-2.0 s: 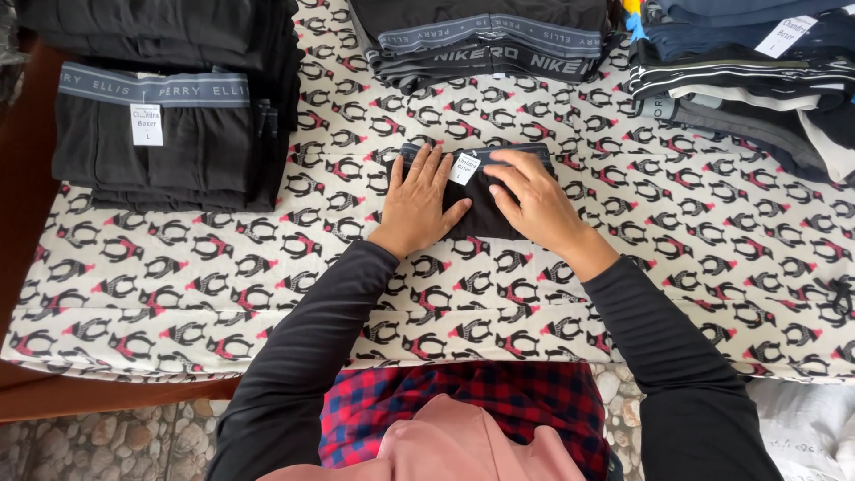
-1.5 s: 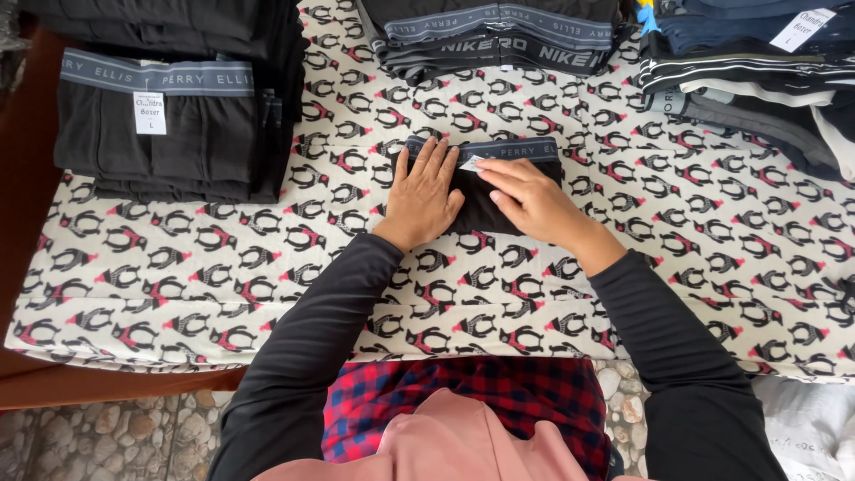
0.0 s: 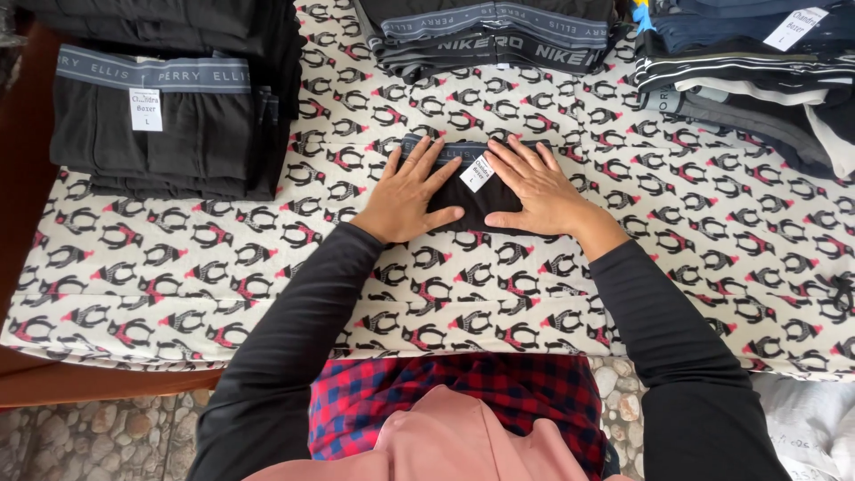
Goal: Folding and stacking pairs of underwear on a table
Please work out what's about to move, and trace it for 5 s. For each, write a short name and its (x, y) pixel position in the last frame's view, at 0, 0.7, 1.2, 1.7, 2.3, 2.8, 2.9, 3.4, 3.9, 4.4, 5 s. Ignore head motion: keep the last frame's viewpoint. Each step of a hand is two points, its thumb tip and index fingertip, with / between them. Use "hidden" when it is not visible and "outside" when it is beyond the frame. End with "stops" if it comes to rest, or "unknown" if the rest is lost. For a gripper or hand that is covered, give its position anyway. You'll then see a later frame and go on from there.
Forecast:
black Perry Ellis boxer briefs: (476, 190) (476, 190) (476, 190) (474, 186) (473, 182) (473, 183) (473, 183) (470, 184) (364, 118) (105, 77) (148, 89)
left hand: (464, 213)/(460, 157) (407, 224)/(428, 191) (413, 219)/(422, 189) (417, 152)/(404, 146) (411, 148)/(393, 135) (404, 159)/(385, 168) (405, 158)/(386, 172) (409, 171)/(391, 175) (273, 93)/(271, 90) (0, 38)/outside (137, 63)/(101, 45)
right hand: (486, 221)/(486, 152) (491, 238)/(485, 154) (497, 222)/(496, 157) (529, 161)/(524, 145) (532, 155)/(549, 127) (541, 167)/(558, 178) (542, 167)/(559, 178) (541, 183)/(555, 179) (468, 124)/(462, 117) (226, 110)/(199, 60) (227, 116)/(214, 68)

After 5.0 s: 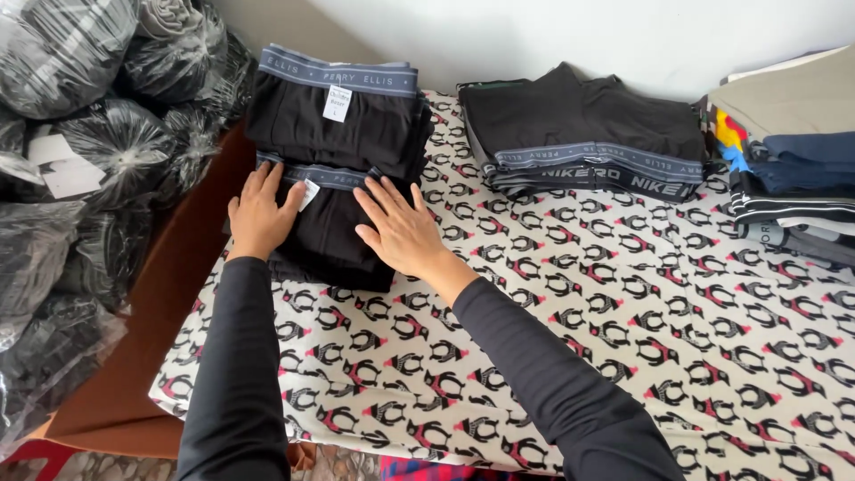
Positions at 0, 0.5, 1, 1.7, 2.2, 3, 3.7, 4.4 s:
black Perry Ellis boxer briefs: (321, 214) (305, 226) stops
black Perry Ellis boxer briefs: (588, 122) (588, 122) (588, 122) (583, 120) (579, 147) (559, 277) (557, 312) (557, 310)
left hand: (303, 182)/(279, 167) (294, 178)/(277, 165) (367, 143)/(353, 110) (494, 164)/(503, 155) (481, 191)/(486, 187) (441, 326)/(446, 327) (570, 396)/(584, 359) (587, 410)/(610, 378)
right hand: (359, 225)/(357, 188) (359, 227)/(359, 187) (483, 189)/(485, 162) (668, 186)/(669, 157) (686, 206)/(675, 197) (694, 360)/(682, 352) (661, 265)/(660, 256) (661, 257)/(670, 253)

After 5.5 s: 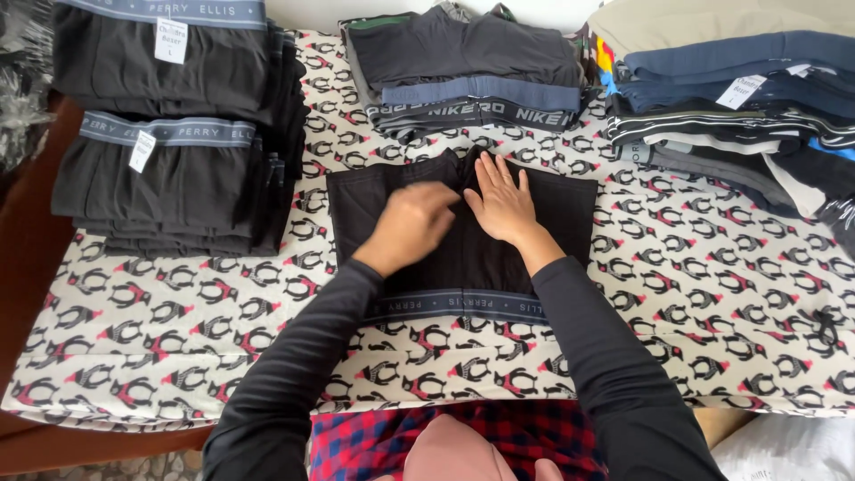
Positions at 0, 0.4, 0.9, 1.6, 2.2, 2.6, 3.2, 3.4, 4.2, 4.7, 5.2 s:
left hand: (450, 213)/(459, 197) (390, 181)/(380, 169) (379, 172)/(359, 164) (387, 182)/(372, 170) (476, 315)/(496, 288) (473, 327)/(496, 296) (494, 327)/(503, 293) (517, 332)/(540, 298) (515, 336)/(540, 304) (514, 339)/(537, 305) (517, 341)/(529, 308)
right hand: (469, 191)/(480, 163) (466, 192)/(479, 165) (464, 192)/(478, 165) (463, 193)/(477, 166) (470, 195)/(475, 171) (490, 253)/(481, 219) (527, 204)/(535, 173) (527, 203)/(536, 170) (577, 188)/(597, 182) (573, 161)/(575, 155) (518, 157)/(524, 152)

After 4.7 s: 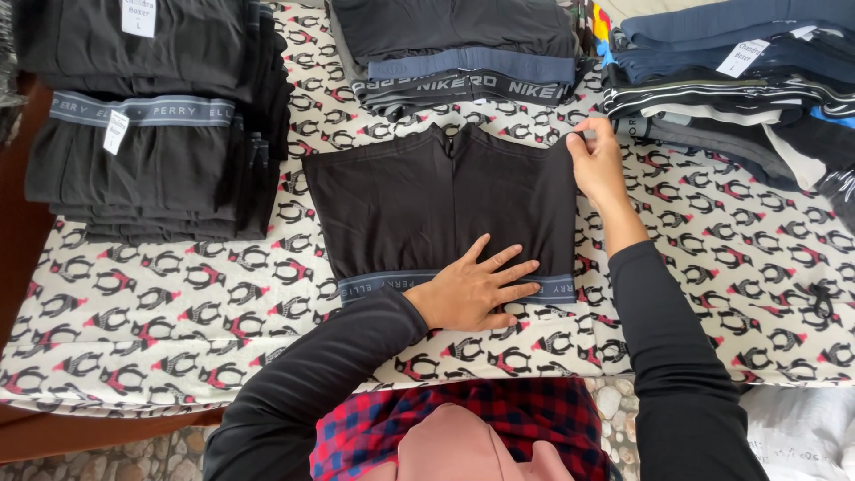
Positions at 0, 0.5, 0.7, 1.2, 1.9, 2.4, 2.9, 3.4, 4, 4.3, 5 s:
black Perry Ellis boxer briefs: (450, 214) (443, 213) (439, 211) (435, 212) (433, 213) (433, 214) (433, 214) (433, 214) (435, 215) (437, 215) (452, 214)
left hand: (513, 320)/(536, 286) (515, 323)/(528, 289) (512, 320)/(518, 290) (510, 288)/(524, 278) (502, 300)/(502, 290) (499, 301)/(493, 292) (500, 313)/(496, 293) (381, 192)/(369, 165) (332, 194)/(319, 163) (336, 180)/(343, 166) (420, 188)/(424, 173)
right hand: (573, 138)/(576, 131) (517, 134)/(523, 128) (505, 141)/(516, 133) (521, 143)/(527, 132) (517, 152)/(524, 133) (481, 189)/(477, 158) (460, 218)/(466, 179) (433, 251)/(434, 209) (434, 253)/(424, 220) (435, 252)/(424, 220) (436, 254)/(440, 222)

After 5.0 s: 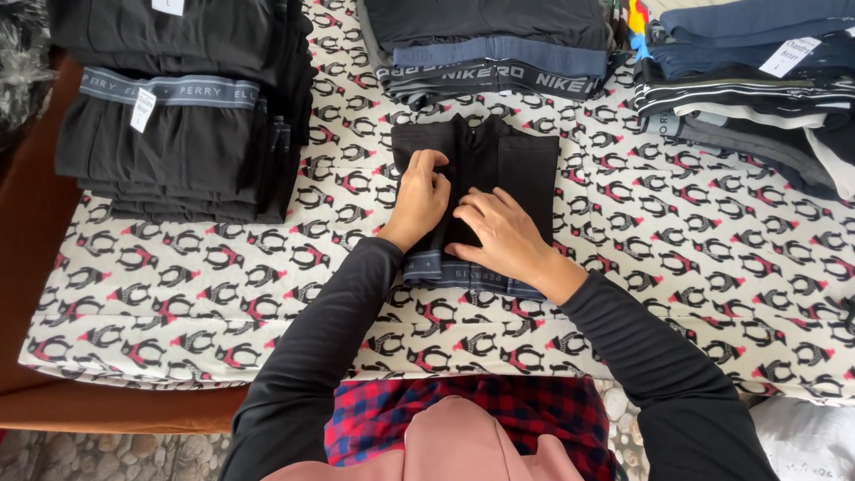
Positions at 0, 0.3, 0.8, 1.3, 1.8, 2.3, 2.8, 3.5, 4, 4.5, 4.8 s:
left hand: (439, 177)/(444, 162) (434, 176)/(449, 172) (474, 200)/(454, 157) (477, 201)/(456, 160) (474, 199)/(465, 170) (517, 265)/(508, 202) (516, 264)/(507, 211) (517, 264)/(509, 210) (517, 264)/(510, 211) (517, 263)/(507, 211) (517, 272)/(507, 211)
right hand: (452, 244)/(457, 213) (431, 260)/(419, 260) (442, 277)/(438, 275) (493, 184)/(488, 185) (512, 154)/(506, 149) (504, 163)/(505, 158) (502, 171)/(507, 142) (445, 161)/(432, 138) (475, 180)/(462, 151) (524, 284)/(499, 189) (528, 288)/(504, 197)

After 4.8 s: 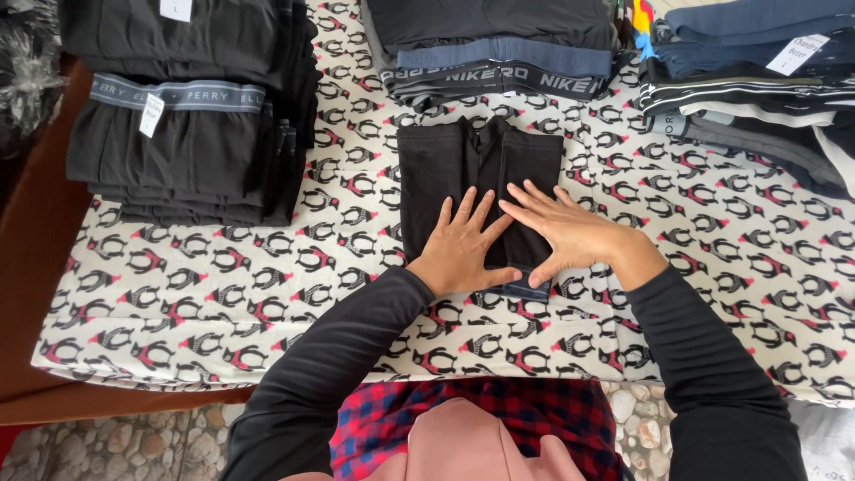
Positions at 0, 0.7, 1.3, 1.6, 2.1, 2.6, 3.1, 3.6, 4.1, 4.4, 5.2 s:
black Perry Ellis boxer briefs: (478, 207) (478, 207) (478, 207) (478, 207) (474, 209) (474, 212) (471, 191) (471, 187) (472, 189) stops
left hand: (517, 274)/(507, 213) (455, 232)/(471, 206) (428, 289)/(451, 264) (398, 290)/(446, 263) (410, 273)/(439, 264) (415, 217)/(428, 221) (423, 168)/(420, 161) (405, 163)/(401, 171) (413, 152)/(409, 155) (421, 153)/(403, 153) (419, 160)/(401, 159)
right hand: (529, 290)/(503, 199) (534, 297)/(508, 208) (544, 296)/(507, 229) (563, 309)/(506, 248) (567, 259)/(514, 253) (561, 235)/(559, 248) (528, 178)/(533, 169) (529, 165)/(538, 171) (524, 154)/(537, 161) (529, 156)/(546, 165) (528, 161)/(543, 161)

